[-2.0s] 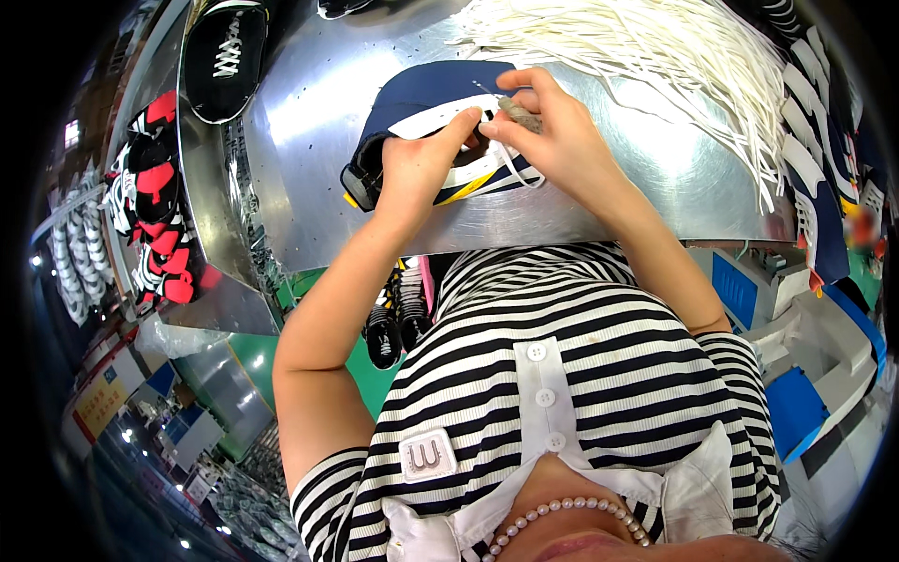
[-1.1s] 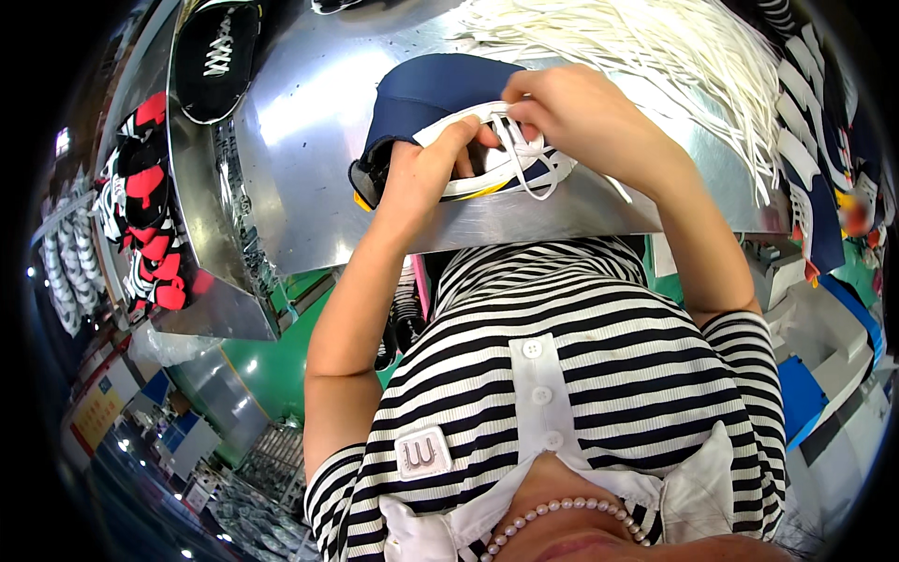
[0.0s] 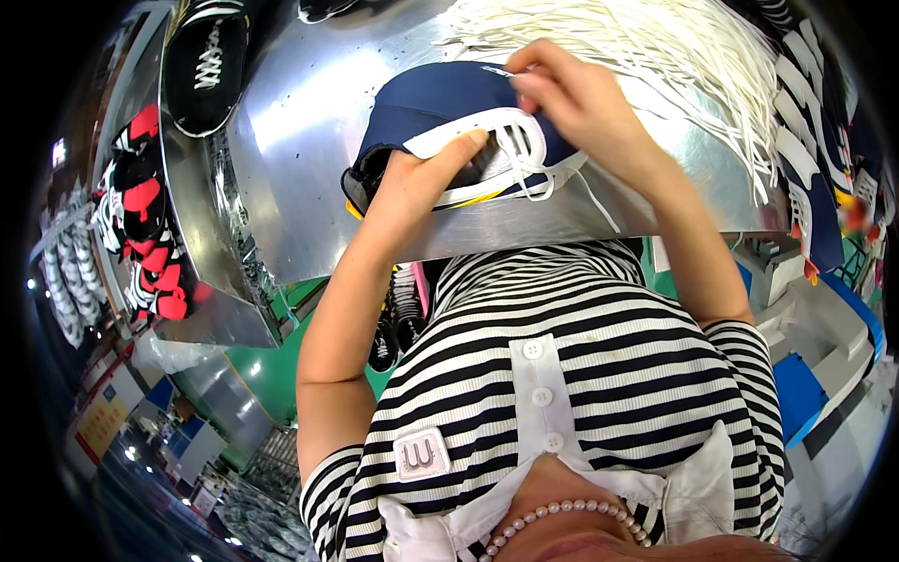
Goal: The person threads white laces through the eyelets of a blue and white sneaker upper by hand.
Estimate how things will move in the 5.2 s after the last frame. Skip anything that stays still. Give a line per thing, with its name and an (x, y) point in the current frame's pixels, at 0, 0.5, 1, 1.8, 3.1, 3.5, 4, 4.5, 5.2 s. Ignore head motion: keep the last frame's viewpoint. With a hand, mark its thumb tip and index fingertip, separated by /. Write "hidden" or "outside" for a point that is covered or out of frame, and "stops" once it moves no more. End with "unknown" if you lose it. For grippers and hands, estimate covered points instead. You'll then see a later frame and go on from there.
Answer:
blue and white sneaker upper: (457, 129) (467, 143) (445, 152) (451, 135) (439, 167) (437, 167) (435, 161) (447, 161) (449, 152)
white shoelace: (517, 152) (487, 139) (499, 144) (489, 129) (481, 169) (487, 167) (473, 180) (497, 173) (483, 169)
lacing hook tool: (511, 76) (515, 72) (529, 89) (487, 149) (485, 125) (511, 152) (507, 152) (504, 152) (526, 207)
left hand: (476, 139)/(482, 144) (353, 183)/(360, 168) (475, 191)/(461, 175) (482, 175)/(463, 162) (467, 167)/(428, 129) (458, 159)/(433, 140) (460, 175)/(437, 136) (474, 166)/(449, 140) (451, 158)/(436, 127)
right hand: (516, 89)/(513, 85) (506, 79)/(513, 70) (526, 105)/(520, 88) (484, 163)/(497, 144) (460, 141)/(459, 135) (495, 155)/(494, 130) (467, 163)/(472, 132) (511, 159)/(509, 142) (489, 149)/(499, 129)

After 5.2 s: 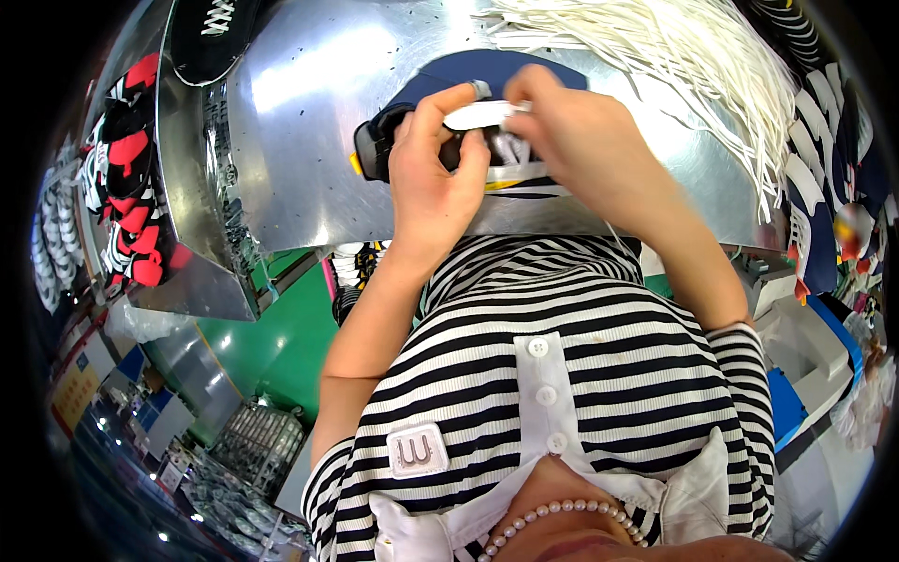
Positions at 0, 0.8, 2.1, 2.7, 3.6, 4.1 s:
blue and white sneaker upper: (475, 124) (476, 91) (469, 100) (483, 106) (476, 116) (488, 117)
white shoelace: (508, 146) (529, 119) (522, 95) (520, 103) (513, 165) hidden
lacing hook tool: (551, 191) (563, 254) (576, 116) (558, 147) hidden hidden
left hand: (474, 131)/(463, 96) (492, 110)/(476, 91) (512, 126)/(483, 110) (515, 136)/(490, 123) (494, 155)/(499, 151) (504, 168)/(505, 154)
right hand: (520, 126)/(534, 107) (562, 246)/(560, 229) (545, 114)/(555, 97) (548, 145)/(559, 147) (523, 134)/(520, 114) unknown

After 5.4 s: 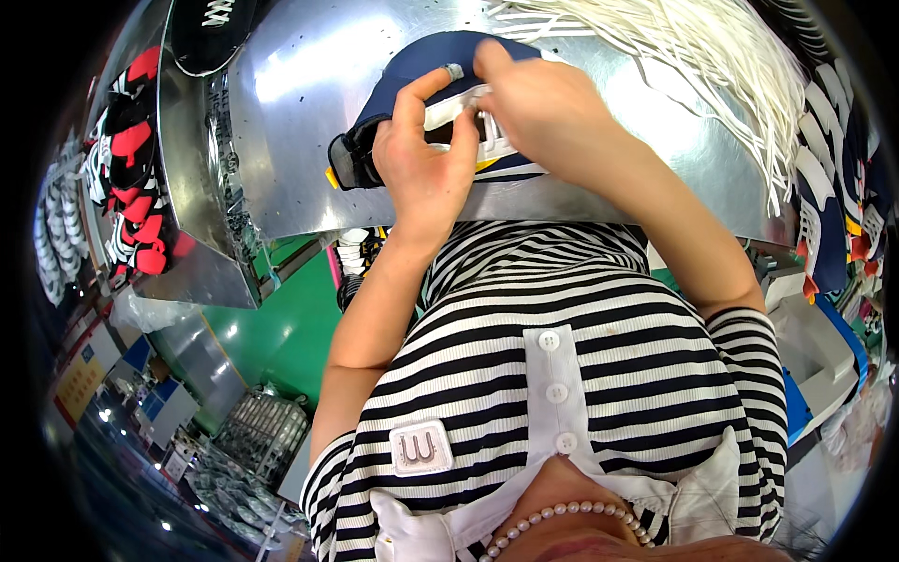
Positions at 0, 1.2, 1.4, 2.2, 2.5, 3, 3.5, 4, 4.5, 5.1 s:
blue and white sneaker upper: (442, 112) (489, 97) (485, 93) (476, 91) (477, 95) (476, 109) (470, 124) (216, 53) (216, 41) (216, 41)
blue and white sneaker upper: hidden hidden hidden hidden hidden hidden outside outside outside (411, 107)
white shoelace: (489, 133) (492, 118) (509, 102) (507, 86) (508, 87) (521, 101) (509, 119) (358, 55) (216, 36) (216, 36)
white shoelace: hidden hidden hidden hidden hidden hidden hidden hidden outside (533, 88)
lacing hook tool: hidden (533, 230) (551, 145) (547, 111) (549, 150) (600, 114) (575, 86) outside outside (567, 101)
left hand: (475, 113)/(448, 81) (471, 67)/(458, 48) (472, 88)/(449, 52) (499, 134)/(465, 109) (496, 135)/(467, 107) (497, 151)/(489, 122) (410, 208)/(366, 188) (218, 56)/(212, 50) outside (354, 147)/(387, 138)
right hand: (493, 106)/(502, 85) (501, 205)/(493, 200) (528, 150)/(518, 133) (511, 116)/(519, 104) (528, 146)/(540, 140) (565, 115)/(569, 102) (544, 86)/(550, 65) outside outside (541, 105)/(526, 96)

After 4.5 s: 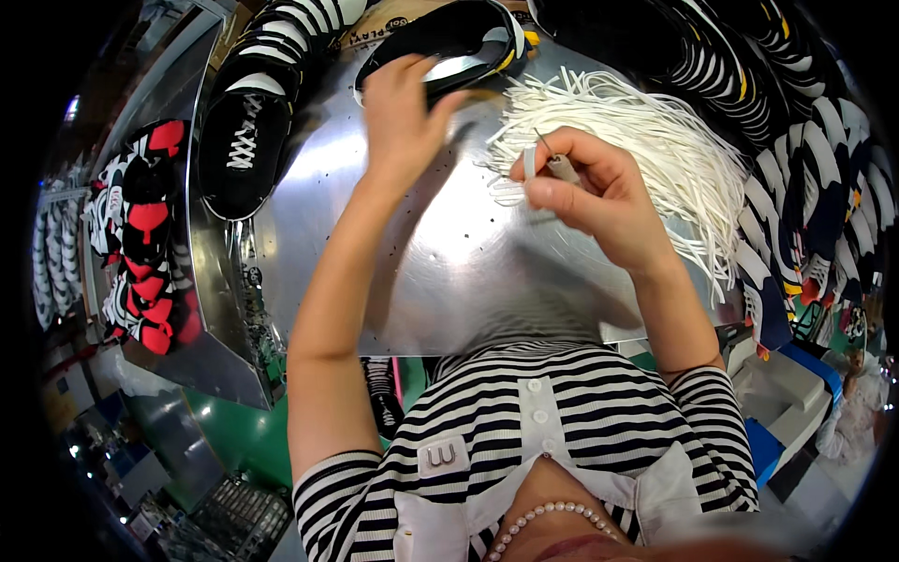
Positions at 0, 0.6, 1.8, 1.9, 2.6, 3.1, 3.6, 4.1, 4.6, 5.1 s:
blue and white sneaker upper: (449, 51) (419, 266) (434, 260) (439, 263) (441, 276) (442, 275) (438, 293) (453, 288) (413, 280) (300, 240)
white shoelace: (530, 171) (516, 262) (479, 281) (483, 283) (496, 282) (503, 286) (498, 291) (490, 308) (486, 277) (415, 276)
lacing hook tool: (562, 167) (540, 270) (520, 260) (525, 263) (531, 273) (538, 272) (551, 250) (564, 227) (556, 210) (549, 330)
left hand: (450, 91)/(423, 59) (376, 298)/(399, 288) (462, 249)/(478, 242) (472, 256)/(481, 247) (482, 266)/(488, 256) (485, 266)/(486, 261) (488, 283)/(487, 251) (486, 280)/(492, 272) (457, 294)/(444, 277) (311, 250)/(298, 234)
right hand: (539, 182)/(537, 172) (522, 278)/(510, 267) (493, 263)/(505, 238) (496, 267)/(510, 242) (505, 280)/(512, 255) (520, 273)/(523, 262) (491, 265)/(500, 247) (511, 259)/(533, 209) (508, 224)/(514, 205) (535, 335)/(539, 329)

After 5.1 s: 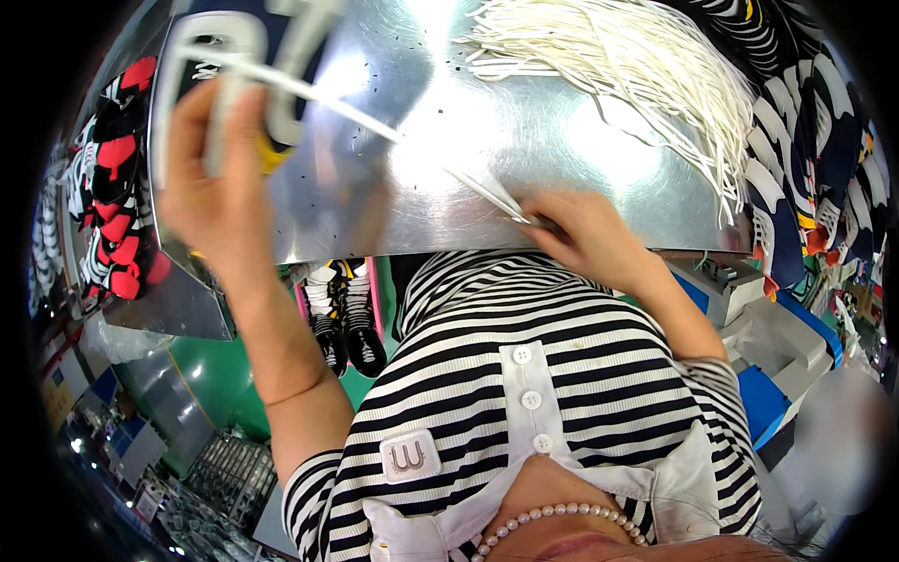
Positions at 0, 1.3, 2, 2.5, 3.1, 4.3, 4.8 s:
blue and white sneaker upper: (246, 77) (448, 133) (465, 130) (437, 142) (431, 137) (467, 120) (441, 131)
white shoelace: (379, 129) (505, 118) (505, 107) (504, 199) (472, 203) (523, 145) (502, 135)
lacing hook tool: (542, 223) (536, 96) (529, 152) (643, 125) (571, 107) (623, 111) (539, 109)
left hand: (256, 90)/(246, 78) (490, 144)/(474, 130) (487, 153)/(480, 134) (458, 187)/(471, 170) (453, 144)/(452, 139) (451, 115)/(447, 103) (442, 106)/(448, 131)
right hand: (526, 227)/(531, 221) (503, 102)/(502, 97) (517, 153)/(532, 144) (587, 138)/(600, 121) (517, 120)/(553, 94) (580, 107)/(581, 92) (504, 114)/(507, 99)

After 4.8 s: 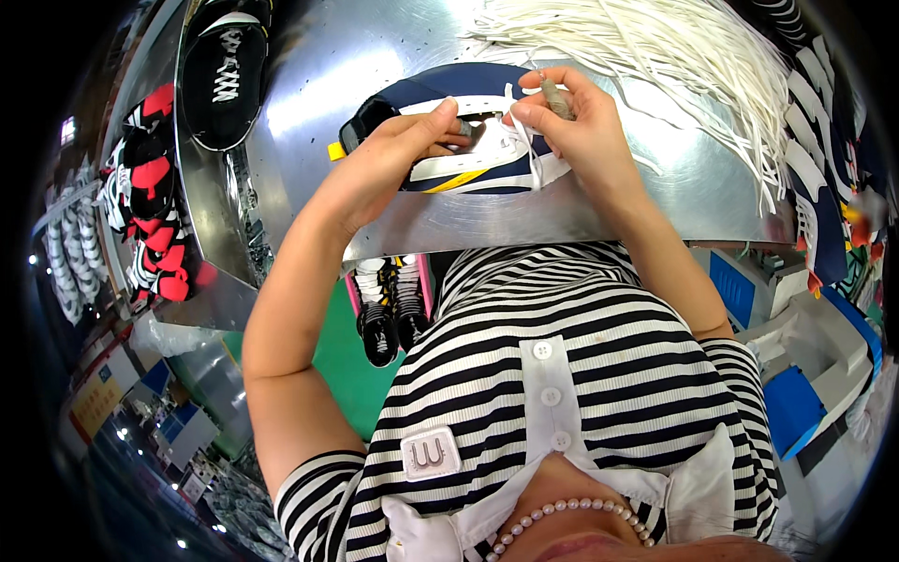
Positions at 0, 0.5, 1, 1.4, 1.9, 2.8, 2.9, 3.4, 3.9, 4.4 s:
blue and white sneaker upper: (457, 131) (462, 138) (466, 145) (461, 141) (457, 134) (460, 134) (461, 133) (462, 133) (472, 137) (466, 155)
white shoelace: (520, 129) (525, 154) (521, 163) (538, 192) (518, 150) (501, 128) (512, 121) (504, 119) (493, 130) (502, 186)
lacing hook tool: (555, 98) (536, 106) (557, 144) (535, 117) (507, 86) (549, 129) (534, 162) (519, 168) (506, 161) (493, 155)
left hand: (452, 107)/(466, 128) (485, 109)/(491, 143) (490, 138)/(488, 135) (494, 145)/(500, 143) (491, 122)/(484, 109) (483, 167)/(461, 150) (487, 163)/(459, 149) (494, 170)/(475, 154) (501, 178)/(489, 158) (499, 202)/(485, 194)
right hand: (518, 108)/(522, 91) (508, 122)/(516, 91) (531, 141)/(535, 129) (502, 133)/(515, 129) (511, 93)/(513, 81) (527, 132)/(525, 113) (526, 163)/(527, 145) (516, 163)/(525, 148) (503, 171)/(517, 147) (504, 163)/(494, 152)

